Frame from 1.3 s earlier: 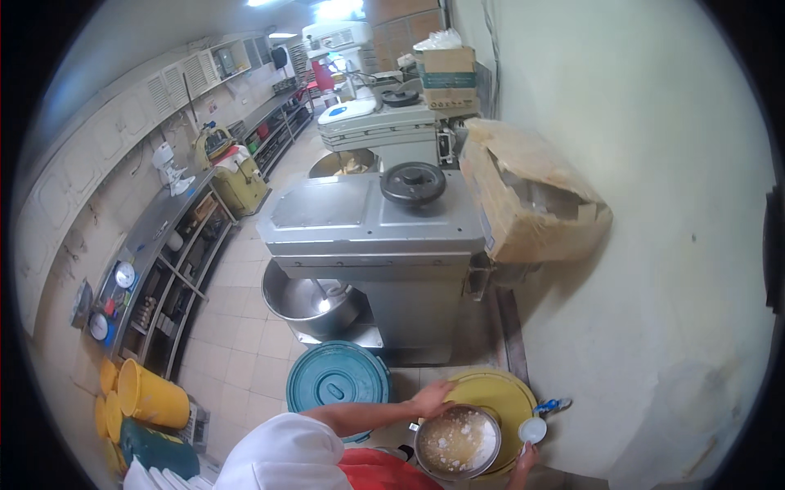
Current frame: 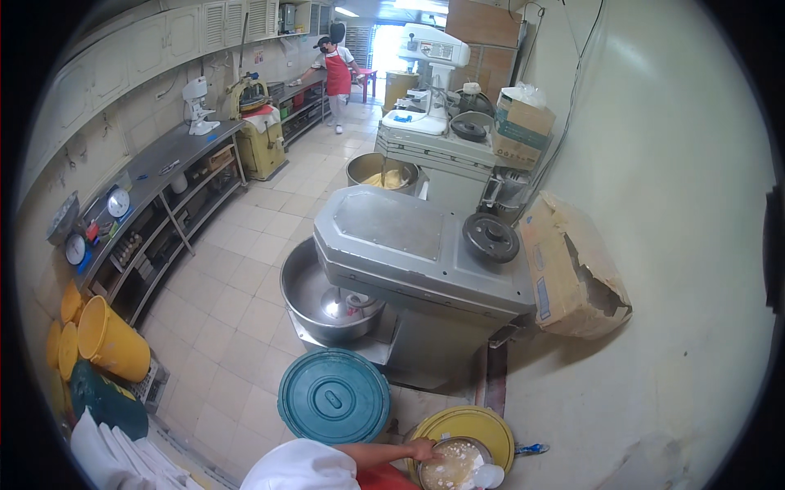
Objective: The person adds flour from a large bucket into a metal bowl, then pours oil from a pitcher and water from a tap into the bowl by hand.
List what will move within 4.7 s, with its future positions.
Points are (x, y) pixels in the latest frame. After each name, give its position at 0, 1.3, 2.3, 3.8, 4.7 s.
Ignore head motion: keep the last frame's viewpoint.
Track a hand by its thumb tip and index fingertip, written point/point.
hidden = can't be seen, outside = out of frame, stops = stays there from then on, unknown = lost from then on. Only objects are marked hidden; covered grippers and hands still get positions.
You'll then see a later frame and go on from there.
metal mixing bowl: (454, 467) (456, 468) (397, 466) (155, 325) (143, 202)
white plastic measuring scoop: (487, 477) (483, 480) (463, 443) hidden hidden
left hand: (444, 458)/(436, 446) (423, 460)/(418, 455) (358, 470)/(354, 469) (146, 356)/(147, 358) (130, 222)/(130, 225)
right hand: (473, 487)/(476, 481) outside (465, 461)/(461, 459) (175, 313)/(182, 311) (161, 202)/(163, 199)

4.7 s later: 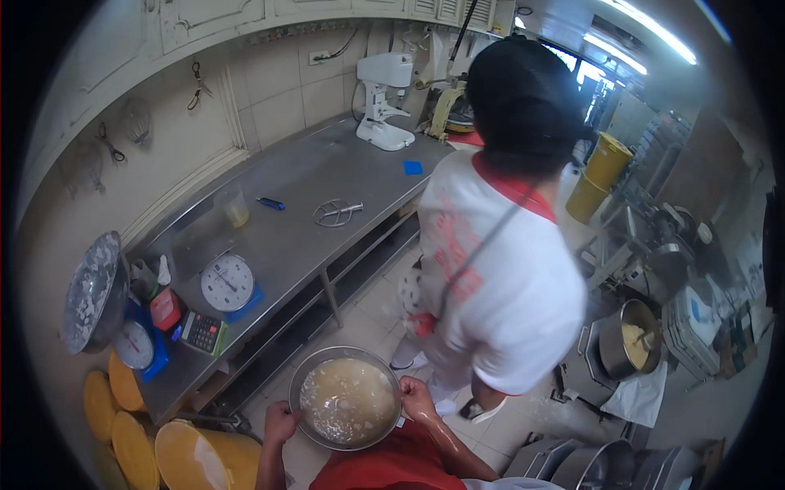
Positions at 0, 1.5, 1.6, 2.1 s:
metal mixing bowl: (347, 398) (359, 189) (355, 197) (363, 188)
metal mixer paddle: (336, 213) (336, 213) (336, 213) (380, 207)
left hand: (300, 417)/(297, 416) (323, 193)/(320, 195) (322, 202)/(318, 205) (337, 197)/(335, 203)
right hand: (395, 395)/(406, 395) (389, 217)/(387, 223) (350, 259)/(351, 259) (395, 250)/(397, 249)

